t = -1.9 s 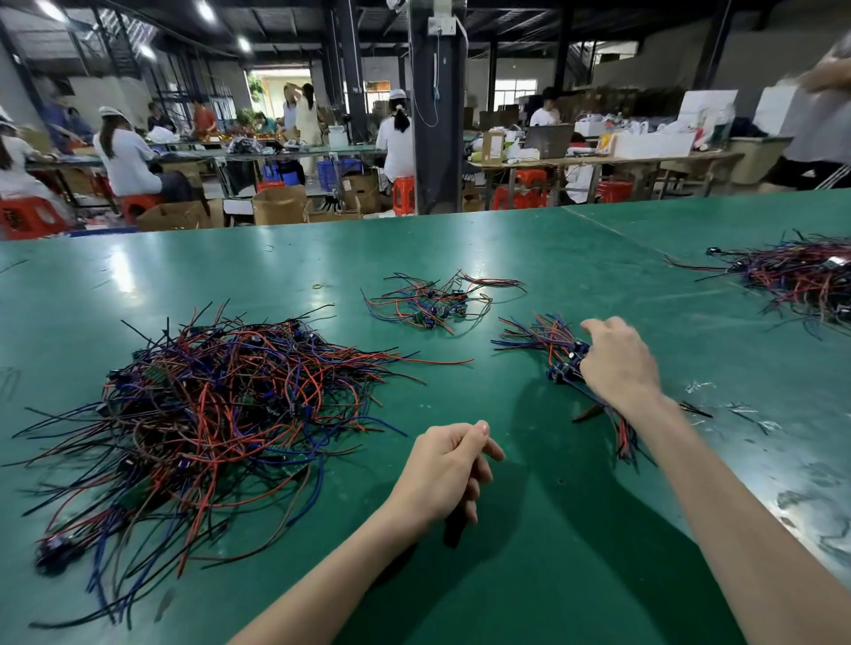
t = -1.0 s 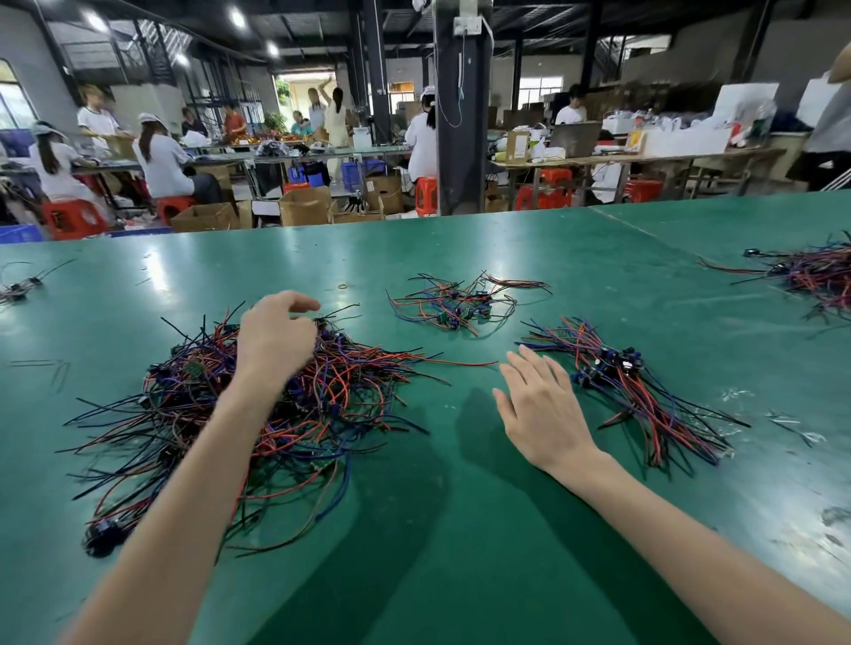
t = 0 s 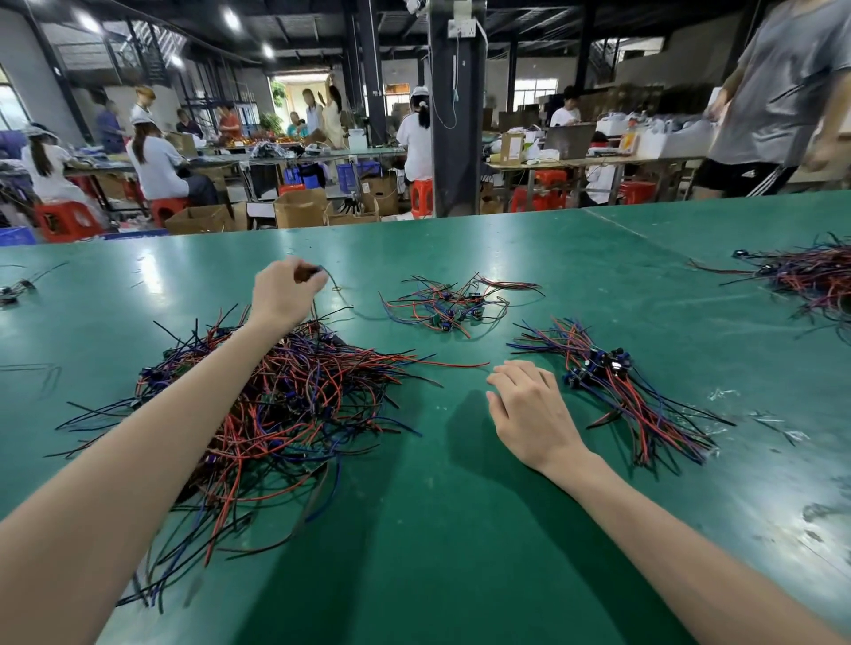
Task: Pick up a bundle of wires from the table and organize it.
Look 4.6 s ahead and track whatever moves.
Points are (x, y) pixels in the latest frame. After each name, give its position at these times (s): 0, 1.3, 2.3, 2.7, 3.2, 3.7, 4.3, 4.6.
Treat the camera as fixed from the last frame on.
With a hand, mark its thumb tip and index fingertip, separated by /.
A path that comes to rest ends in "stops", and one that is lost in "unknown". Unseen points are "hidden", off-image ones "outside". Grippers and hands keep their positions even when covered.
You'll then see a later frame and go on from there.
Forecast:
small circuit module with colored wires: (304, 274) (471, 405) (476, 416) (471, 422) (471, 420) (474, 423) (482, 427) (485, 429)
left hand: (325, 269)/(312, 270) (475, 401)/(480, 408) (478, 401)/(474, 418) (464, 399)/(461, 404) (466, 394)/(463, 396) (443, 378)/(447, 379) (381, 350)/(381, 364) (384, 351)/(384, 368)
right hand: (491, 392)/(491, 380) (470, 394)/(473, 391) (473, 396)/(467, 395) (469, 405)/(458, 389) (463, 400)/(456, 405) (457, 408)/(464, 414) (462, 419)/(473, 424) (458, 415)/(460, 438)

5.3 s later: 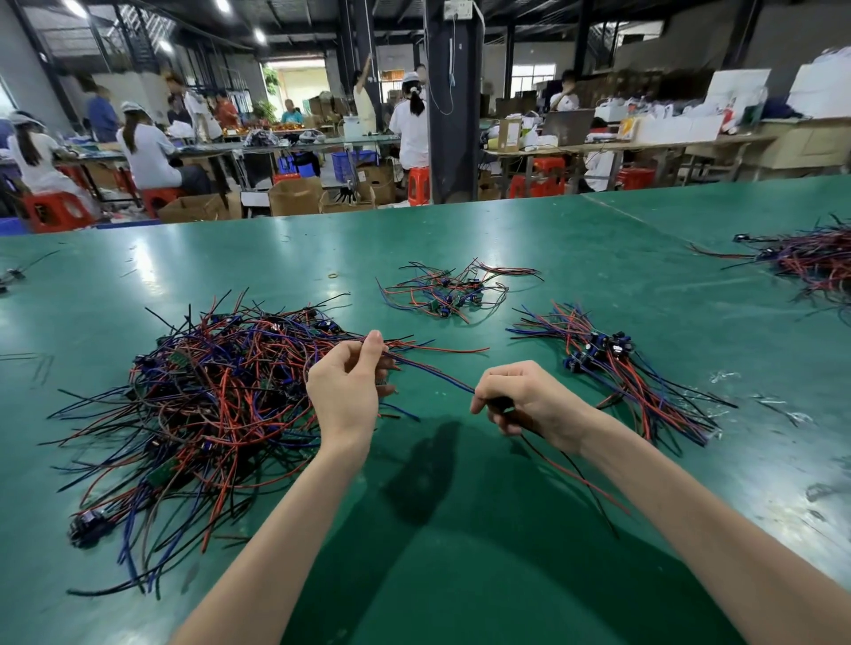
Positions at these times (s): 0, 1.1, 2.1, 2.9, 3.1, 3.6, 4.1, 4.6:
small circuit module with colored wires: (497, 403) (469, 424) (487, 384) (488, 396) (450, 434) (470, 418) (474, 416) (478, 416)
left hand: (373, 331)/(384, 352) (360, 326)/(372, 351) (369, 326)/(388, 346) (388, 346)/(392, 366) (358, 340)/(365, 357) (356, 335)/(361, 357) (361, 330)/(366, 356) (366, 331)/(368, 348)
right hand: (478, 395)/(477, 413) (447, 427)/(447, 440) (476, 379)/(476, 394) (475, 392)/(476, 406) (439, 434)/(444, 446) (456, 415)/(457, 427) (459, 413)/(460, 424) (463, 412)/(462, 423)

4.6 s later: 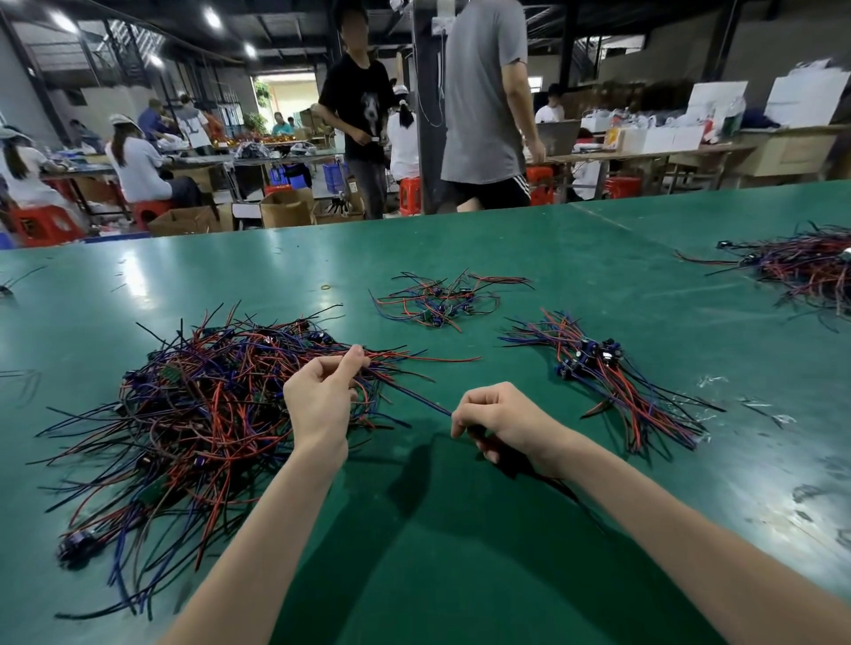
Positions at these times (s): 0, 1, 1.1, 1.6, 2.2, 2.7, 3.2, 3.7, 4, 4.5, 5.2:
small circuit module with colored wires: (471, 427) (449, 437) (449, 437) (446, 427) (466, 381) (469, 384) (506, 353) (522, 349) (513, 355) (496, 367) (495, 361)
left hand: (359, 344)/(360, 362) (344, 344)/(350, 358) (340, 342)/(350, 358) (345, 337)/(354, 349) (468, 410)/(467, 417) (463, 414)/(481, 413) (488, 434)/(507, 437) (497, 433)/(506, 428) (503, 419)/(512, 419) (496, 426)/(506, 436) (486, 406)/(495, 415)
right hand: (456, 424)/(455, 434) (431, 429)/(433, 446) (426, 428)/(428, 445) (436, 443)/(426, 435) (458, 389)/(453, 380) (457, 402)/(450, 380) (494, 370)/(489, 348) (507, 362)/(507, 337) (498, 371)/(496, 346) (485, 389)/(479, 364) (483, 379)/(477, 355)

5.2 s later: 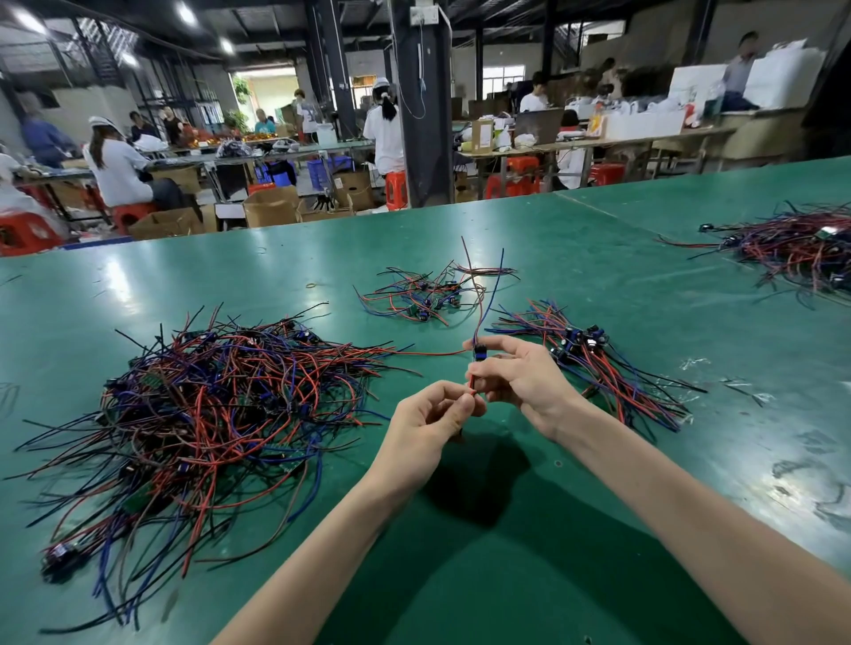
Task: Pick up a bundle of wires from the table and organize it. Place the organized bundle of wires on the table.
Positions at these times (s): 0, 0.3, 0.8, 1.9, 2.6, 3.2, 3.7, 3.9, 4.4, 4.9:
small circuit module with colored wires: (480, 352) (484, 351) (508, 321) (589, 337) hidden hidden hidden hidden hidden hidden
small circuit module with colored wires: hidden hidden hidden hidden hidden hidden (225, 285) (227, 300) (416, 363) (446, 395)
left hand: (472, 398)/(481, 406) (473, 395)/(482, 406) (469, 423)/(477, 438) (496, 437)/(507, 455) (331, 313)/(348, 308) (258, 353)/(255, 350) (244, 262)/(247, 274) (246, 228)/(256, 239) (338, 292)/(355, 302) (354, 337)/(383, 358)
right hand: (469, 371)/(463, 347) (473, 370)/(467, 346) (496, 337)/(495, 314) (602, 338)/(597, 316) (571, 346)/(559, 325) (510, 374)/(498, 361) (506, 381)/(492, 366) (502, 381)/(488, 366) (494, 384)/(479, 371) (485, 378)/(466, 375)

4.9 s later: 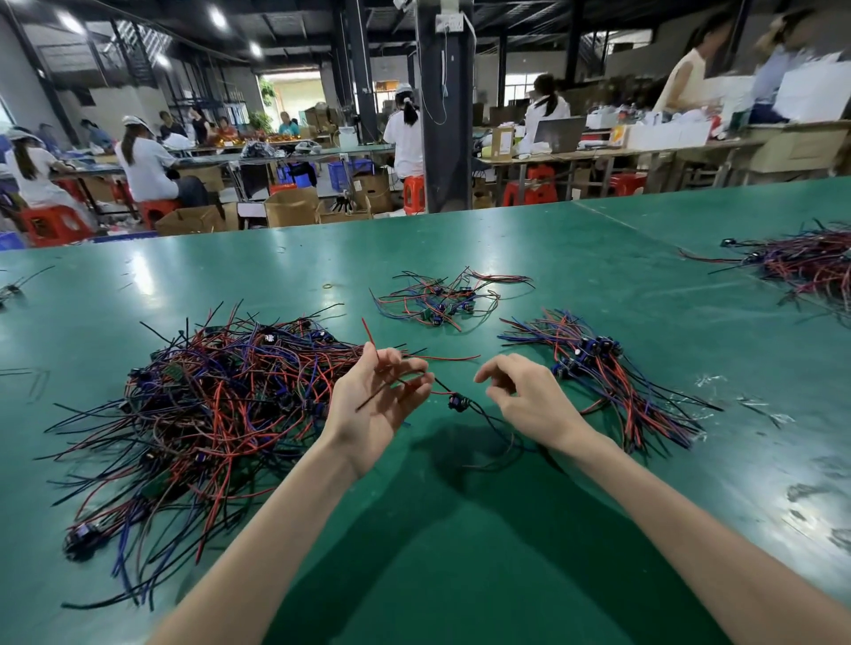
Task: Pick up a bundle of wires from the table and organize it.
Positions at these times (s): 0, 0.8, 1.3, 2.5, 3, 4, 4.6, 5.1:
small circuit module with colored wires: (457, 402) (439, 410) (439, 409) (443, 412) (453, 417) (457, 430) (459, 432) (466, 439)
left hand: (370, 340)/(398, 362) (387, 394)/(395, 358) (436, 389)/(436, 380) (438, 389)/(437, 387) (446, 387)/(442, 389) (428, 377)/(429, 376) (387, 357)/(389, 363) (373, 354)/(366, 353)
right hand: (497, 387)/(478, 383) (434, 427)/(433, 416) (434, 429)/(432, 414) (446, 411)/(438, 414) (448, 410)/(452, 416) (446, 418)/(450, 432) (445, 422)/(454, 436) (452, 429)/(456, 442)

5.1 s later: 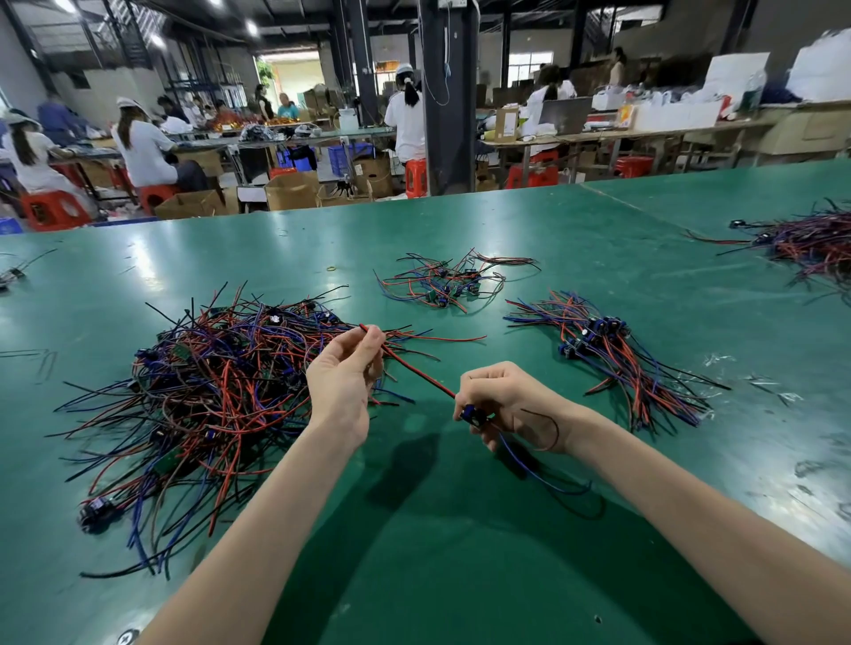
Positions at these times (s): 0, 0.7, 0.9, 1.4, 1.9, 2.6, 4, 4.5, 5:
left hand: (378, 331)/(371, 329) (374, 332)/(367, 342) (370, 331)/(370, 333) (415, 351)/(406, 359) (406, 344)/(396, 352) (361, 324)/(357, 334) (371, 333)/(362, 347) (403, 345)/(389, 358) (394, 338)/(383, 352)
right hand: (459, 404)/(463, 416) (460, 403)/(460, 420) (462, 401)/(459, 418) (462, 407)/(460, 421) (455, 405)/(456, 417) (450, 410)/(453, 427) (449, 421)/(462, 430) stops

